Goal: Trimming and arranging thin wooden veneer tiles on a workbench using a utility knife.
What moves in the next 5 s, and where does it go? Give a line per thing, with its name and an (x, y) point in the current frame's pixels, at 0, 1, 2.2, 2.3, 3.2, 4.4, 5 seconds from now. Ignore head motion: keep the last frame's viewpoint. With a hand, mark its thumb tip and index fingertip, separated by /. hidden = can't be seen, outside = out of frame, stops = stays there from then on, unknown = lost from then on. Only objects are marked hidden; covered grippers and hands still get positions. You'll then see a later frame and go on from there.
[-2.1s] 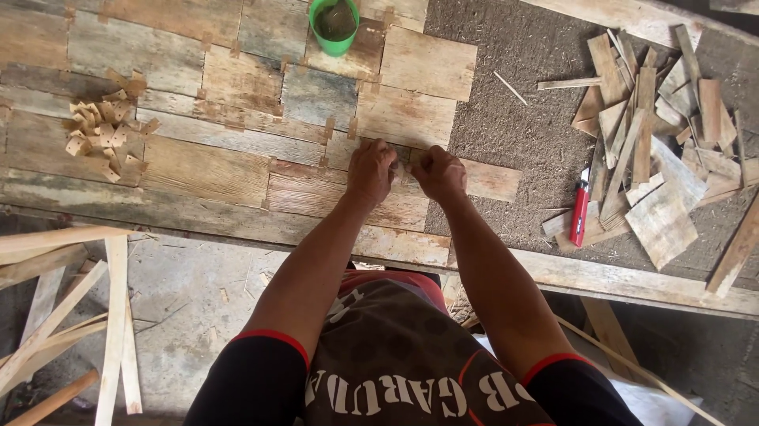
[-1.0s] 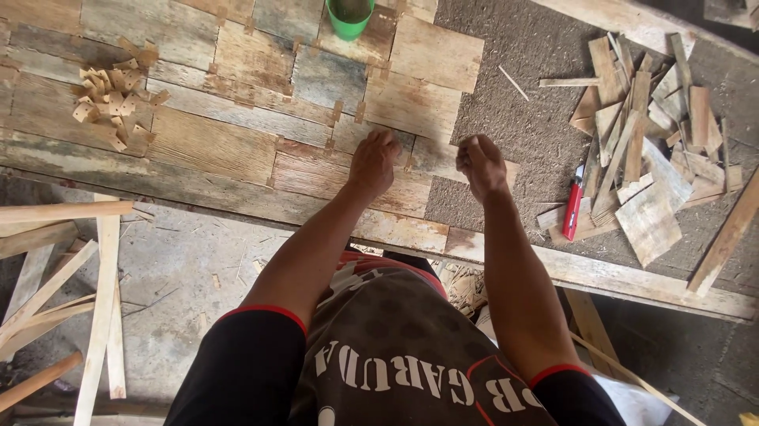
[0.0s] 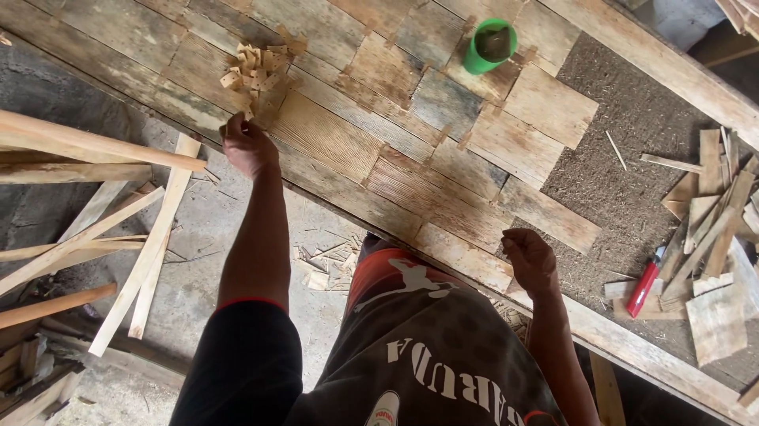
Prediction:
small brown paper tape piece: hidden (421, 171) (477, 85) (478, 78) (487, 62) (486, 51) (482, 71)
left hand: (240, 119)/(243, 114) (406, 168)/(405, 168) (473, 79)/(469, 61) (475, 71)/(470, 54) (487, 52)/(449, 60) (476, 50)/(469, 23) (475, 46)/(467, 28)
right hand: (505, 243)/(505, 234) (445, 185)/(436, 186) (484, 90)/(485, 88) (485, 82)/(486, 81) (494, 64)/(511, 55) (497, 53)/(512, 33) (482, 53)/(498, 46)

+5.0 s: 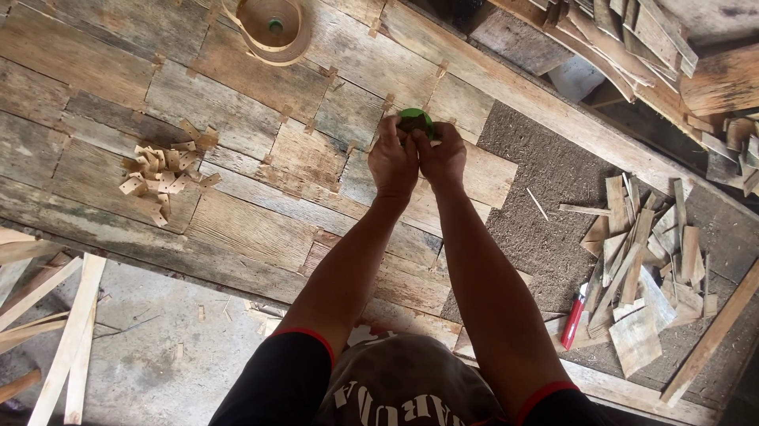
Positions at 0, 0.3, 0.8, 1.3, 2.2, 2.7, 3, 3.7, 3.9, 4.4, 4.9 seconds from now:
small brown paper tape piece: (454, 234) (465, 276) (481, 340) outside (567, 384) (536, 346) (535, 346) (532, 337) (537, 335) (543, 335) (551, 345)
left hand: (409, 132)/(399, 116) (409, 134)/(397, 118) (416, 186)/(397, 169) (443, 244)/(434, 230) (452, 293)/(450, 267) (456, 291)/(449, 263) stops
right hand: (416, 133)/(432, 126) (421, 123)/(426, 126) (431, 181)/(428, 181) (499, 235)/(497, 234) (452, 244)/(456, 243) (449, 242)/(453, 241) (449, 243)/(453, 242) (452, 237)/(460, 234) (449, 234)/(461, 232) (448, 233)/(463, 235) (446, 241)/(461, 228)

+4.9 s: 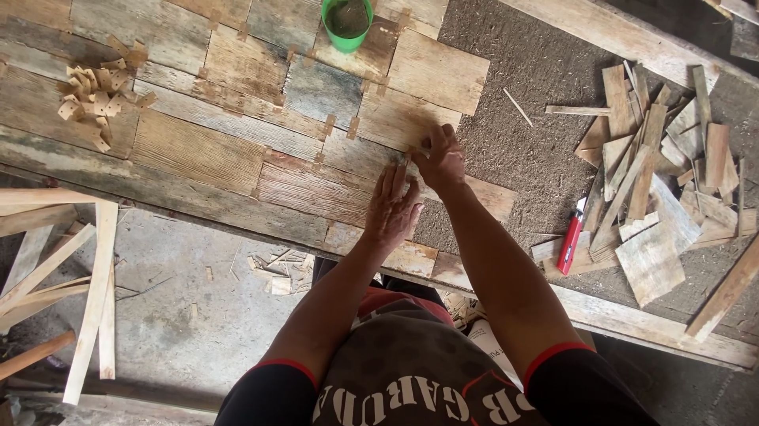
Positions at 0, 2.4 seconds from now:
small brown paper tape piece: (409, 156) (336, 381)
left hand: (423, 204)/(412, 174) outside
right hand: (408, 154)/(423, 138) (517, 262)/(554, 251)

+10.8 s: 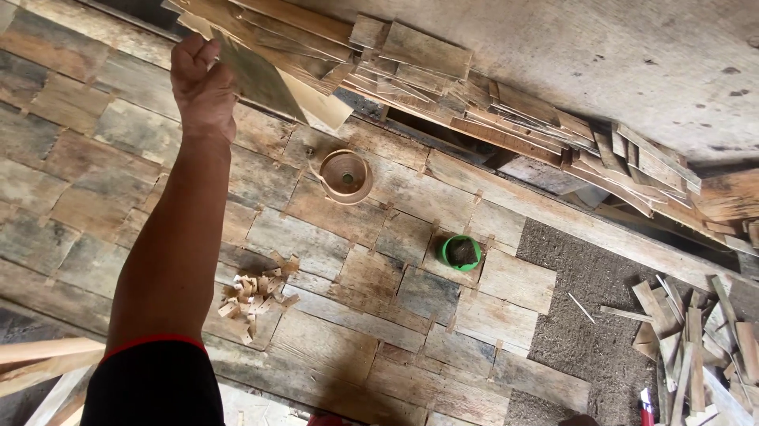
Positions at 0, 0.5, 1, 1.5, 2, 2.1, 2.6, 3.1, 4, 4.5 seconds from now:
dark gray-green veneer tile: (259, 78) (245, 110) (354, 222) (439, 285) (437, 305) (435, 305) (436, 289) (480, 273) (478, 317) (456, 336)
long pale veneer sheet: (291, 80) (291, 80) (291, 80) (291, 80) (275, 59) (282, 56) (288, 57) (296, 72) hidden hidden
left hand: (232, 79)/(207, 40) (219, 133)/(170, 78) (312, 275)/(287, 231) (374, 294)/(372, 256) (284, 83)/(271, 78) (289, 76)/(271, 66) (300, 66)/(280, 71) (398, 259)/(399, 259) (416, 328)/(416, 323) (394, 351)/(399, 345)

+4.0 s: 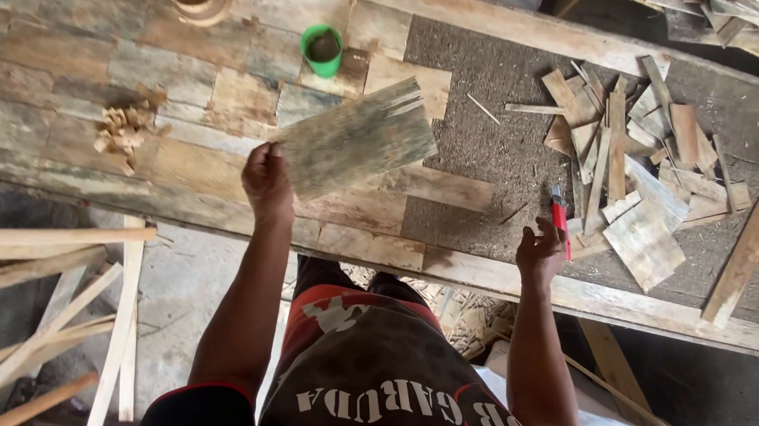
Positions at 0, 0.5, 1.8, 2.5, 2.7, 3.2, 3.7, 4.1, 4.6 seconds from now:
dark gray-green veneer tile: (353, 140) (340, 168) (470, 237) (466, 239) (467, 238) (470, 236) (469, 237) stops
left hand: (280, 149)/(284, 146) (266, 177)/(274, 173) (406, 240)/(407, 220) (392, 263)/(401, 248) (392, 262)/(404, 247) (388, 262)/(408, 244) (394, 259)/(410, 245) (392, 263)/(408, 246) (390, 264)/(403, 248)
right hand: (526, 229)/(537, 218) (505, 233)/(509, 214) (509, 255)/(506, 259) (504, 251)/(501, 256) (505, 250)/(502, 256) (506, 248)/(504, 254) (504, 248)/(505, 253) (503, 249)/(515, 246) (554, 252)/(585, 241)

